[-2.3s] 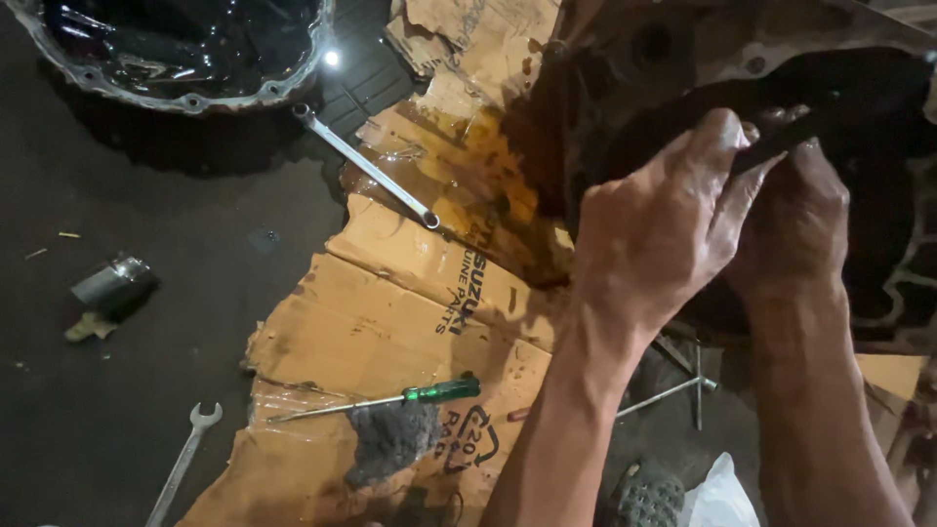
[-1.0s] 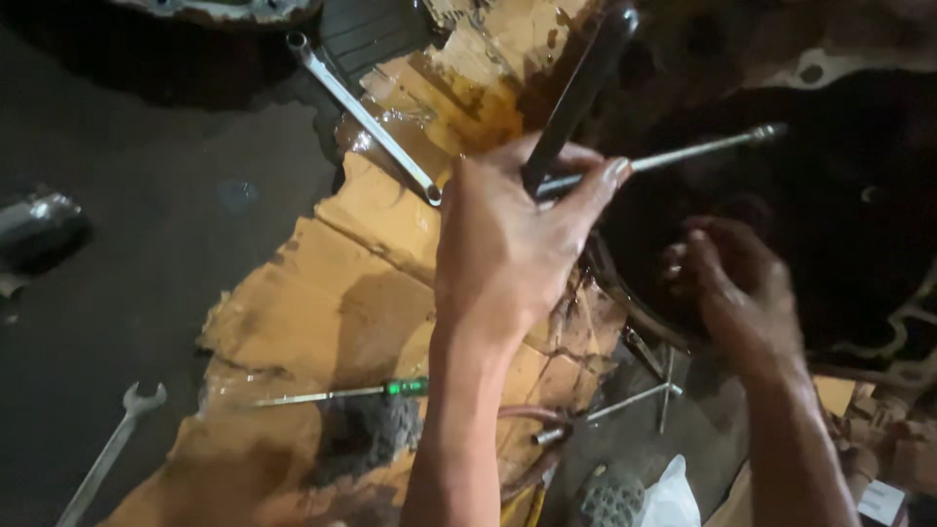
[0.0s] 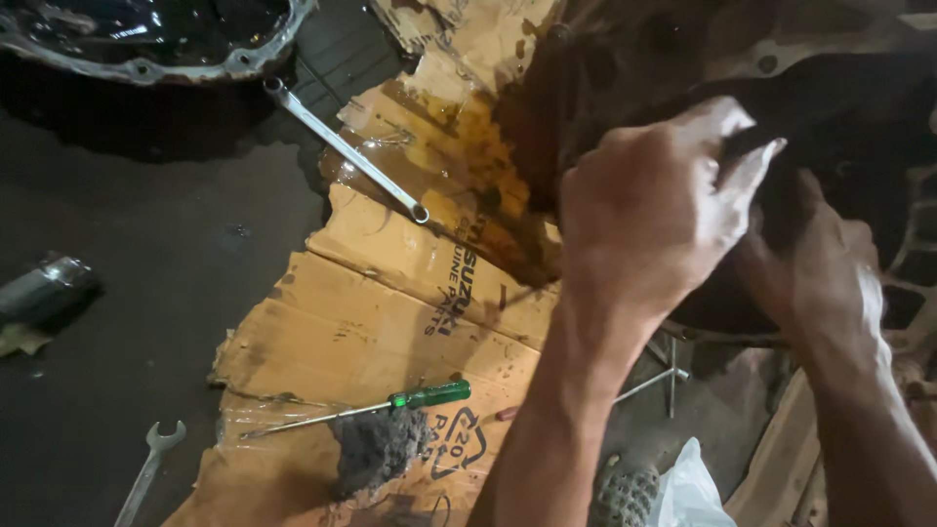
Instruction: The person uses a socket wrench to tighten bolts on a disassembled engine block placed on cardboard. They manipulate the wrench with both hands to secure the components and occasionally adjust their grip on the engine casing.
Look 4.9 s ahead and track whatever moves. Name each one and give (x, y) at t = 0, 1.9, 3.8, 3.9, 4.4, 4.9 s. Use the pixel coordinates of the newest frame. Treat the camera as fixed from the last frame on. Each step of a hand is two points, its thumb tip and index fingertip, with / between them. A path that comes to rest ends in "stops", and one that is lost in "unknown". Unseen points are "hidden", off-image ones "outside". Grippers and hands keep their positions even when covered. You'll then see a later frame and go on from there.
T-handle socket wrench with black grip: (747, 141) (759, 57) (924, 72) (934, 84) (928, 100) hidden
left hand: (769, 154)/(750, 140) (789, 106)/(711, 38) (832, 82)/(693, 90) (838, 138)/(679, 112) (880, 175)/(745, 32) (753, 95)/(683, 74)
right hand: (735, 212)/(786, 176) (925, 17)/(915, 23) outside outside outside outside

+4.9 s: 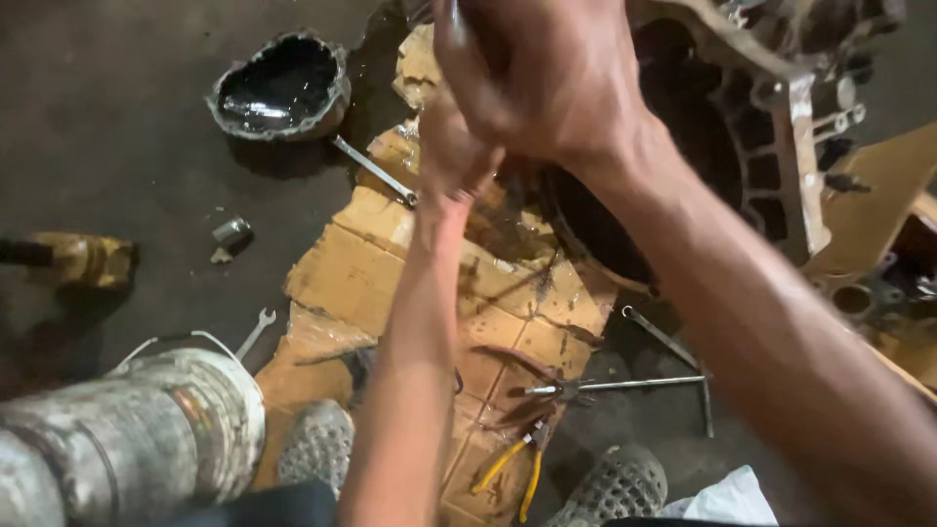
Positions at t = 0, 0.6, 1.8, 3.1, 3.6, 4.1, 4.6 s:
T-handle socket wrench with black grip: hidden hidden (564, 74) (541, 114) (514, 131) (527, 126) (538, 113)
left hand: (524, 102)/(515, 98) (513, 81)/(503, 91) (530, 99)/(496, 141) (495, 69)/(538, 88) (500, 71)/(445, 53) (533, 102)/(468, 136) (552, 125)/(483, 140)
right hand: (456, 18)/(475, 36) (451, 82)/(502, 84) unknown

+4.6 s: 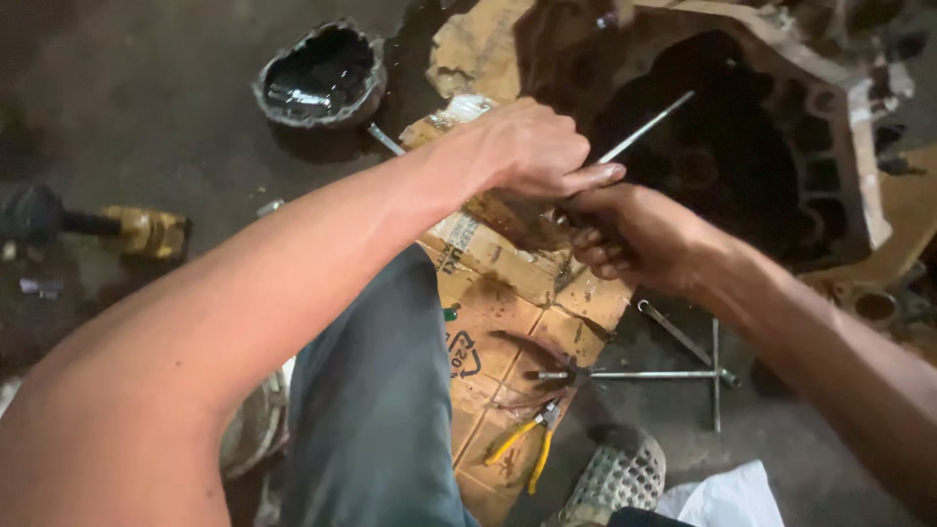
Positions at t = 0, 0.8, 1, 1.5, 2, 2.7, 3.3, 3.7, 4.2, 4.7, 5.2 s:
T-handle socket wrench with black grip: (600, 161) (587, 188) (576, 183) (566, 194) (549, 218) (536, 238) (543, 188) (552, 200) (561, 200) (569, 196) (553, 193)
silver offset ring spanner: (685, 341) (685, 341) (685, 341) (685, 341) (685, 341) (685, 341) (685, 341) (649, 363) (585, 305) (580, 342) (571, 332)
left hand: (614, 173)/(542, 179) (593, 182)/(536, 207) (579, 180)/(520, 209) (566, 190)/(509, 227) (557, 205)/(501, 246) (541, 234)/(492, 262) (547, 209)/(480, 206) (563, 208)/(498, 215) (567, 211)/(511, 215) (562, 216)/(520, 216) (548, 216)/(497, 214)
right hand: (570, 199)/(567, 224) (539, 223)/(530, 270) (518, 213)/(515, 258) (505, 218)/(515, 276) (494, 234)/(514, 298) (488, 252)/(513, 312) (637, 389)/(667, 356) (631, 384)/(633, 350) (563, 320)/(581, 297) (564, 352)/(559, 368) (568, 342)/(566, 364)

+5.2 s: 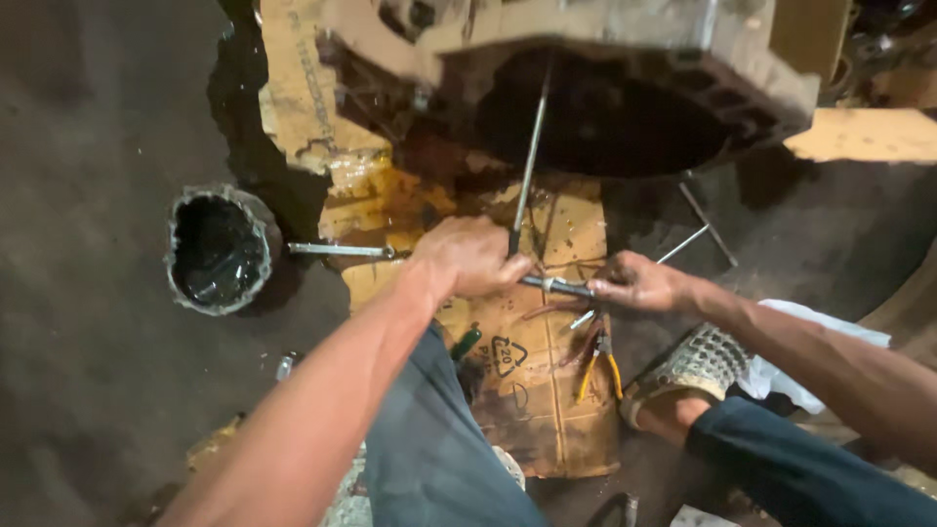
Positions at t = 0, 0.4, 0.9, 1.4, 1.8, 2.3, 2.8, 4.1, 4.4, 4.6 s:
T-handle socket wrench with black grip: (517, 227) (530, 226) (530, 216) (538, 211) (529, 223) (535, 232) (533, 238) (533, 229) (533, 224) (530, 232)
silver offset ring spanner: (593, 288) (607, 299) (608, 288) (597, 266) (593, 289) (589, 295) (606, 315) (636, 300) (635, 303) (631, 307)
left hand: (527, 260)/(485, 277) (533, 261)/(491, 282) (530, 241)/(499, 256) (550, 231)/(518, 263) (534, 241)/(507, 269) (545, 251)/(520, 262) (540, 246)/(509, 262) (539, 243)/(509, 263) (538, 250)/(509, 264) (535, 254)/(515, 260)
right hand: (594, 291)/(600, 296) (604, 308)/(600, 296) (608, 302)/(628, 292) (611, 289)/(600, 262) (590, 293)/(596, 295) (586, 286)/(579, 282) (591, 292)/(594, 298) (638, 300)/(648, 299) (641, 301)/(657, 298) (640, 308)/(661, 297)

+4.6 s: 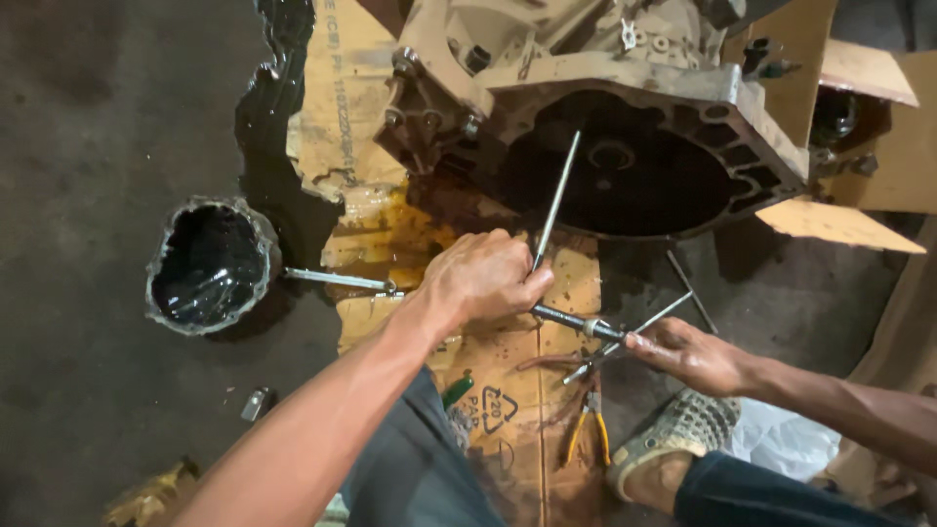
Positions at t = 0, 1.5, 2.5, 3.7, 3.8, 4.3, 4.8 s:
T-handle socket wrench with black grip: (542, 249) (530, 253) (541, 260) (543, 243) (541, 244) (563, 218) (565, 255)
silver offset ring spanner: (630, 338) (611, 342) (624, 342) (633, 335) (634, 332) (665, 304) (658, 303)
large metal engine casing: (586, 114) (586, 114) (586, 114) (586, 114) (574, 99) (521, 72) (557, 87)
left hand: (548, 268)/(522, 278) (538, 269)/(498, 294) (549, 270)/(515, 292) (551, 263)/(516, 283) (552, 265)/(515, 287) (585, 254)/(555, 273) (587, 279)/(556, 301)
right hand: (633, 345)/(646, 342) (613, 339)/(620, 341) (617, 338)/(618, 337) (629, 334)/(643, 342) (636, 330)/(653, 343) (684, 305)/(699, 362) (656, 302)/(657, 301)

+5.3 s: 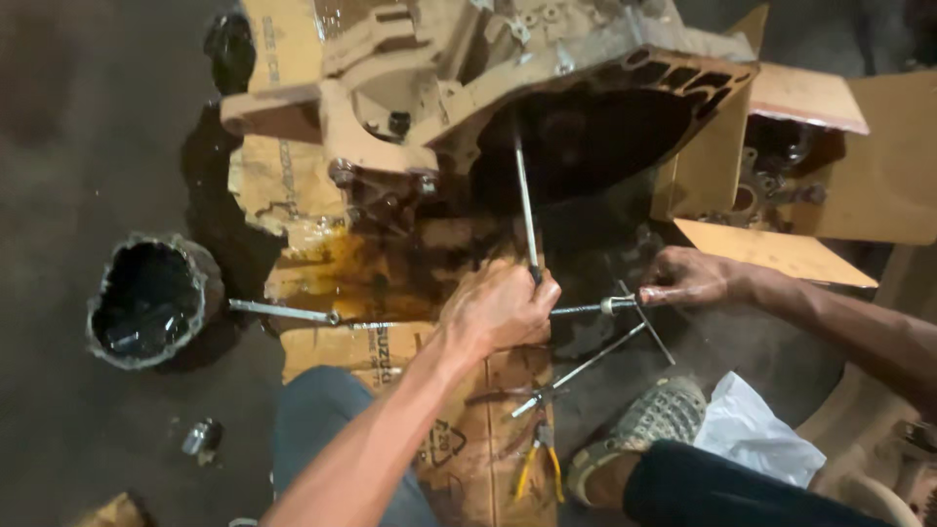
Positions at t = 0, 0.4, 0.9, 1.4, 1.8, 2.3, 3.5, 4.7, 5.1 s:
T-handle socket wrench with black grip: (533, 256) (551, 260) (550, 260) (548, 260) (562, 263) (555, 261) (570, 211) (578, 328) (552, 274)
silver offset ring spanner: (641, 297) (647, 294) (646, 286) (657, 290) (683, 298) (678, 295) (729, 276) (633, 275) (633, 344)
large metal engine casing: (512, 88) (537, 89) (522, 91) (522, 91) (522, 91) (522, 91) (479, 53) (609, 295) (609, 295)
left hand: (549, 283)/(528, 307) (573, 280)/(541, 314) (569, 269)/(548, 301) (569, 274)/(542, 307) (577, 274)/(553, 311) (575, 275)/(550, 316) (602, 243)/(597, 275) (574, 357)/(549, 299) (513, 336)/(559, 261)
right hand: (642, 301)/(653, 301) (646, 303)/(657, 294) (647, 291)/(664, 284) (666, 296)/(687, 278) (680, 308)/(687, 295) (682, 303)/(712, 290) (823, 330)/(819, 310) (645, 281)/(660, 277) (659, 263)/(613, 266)

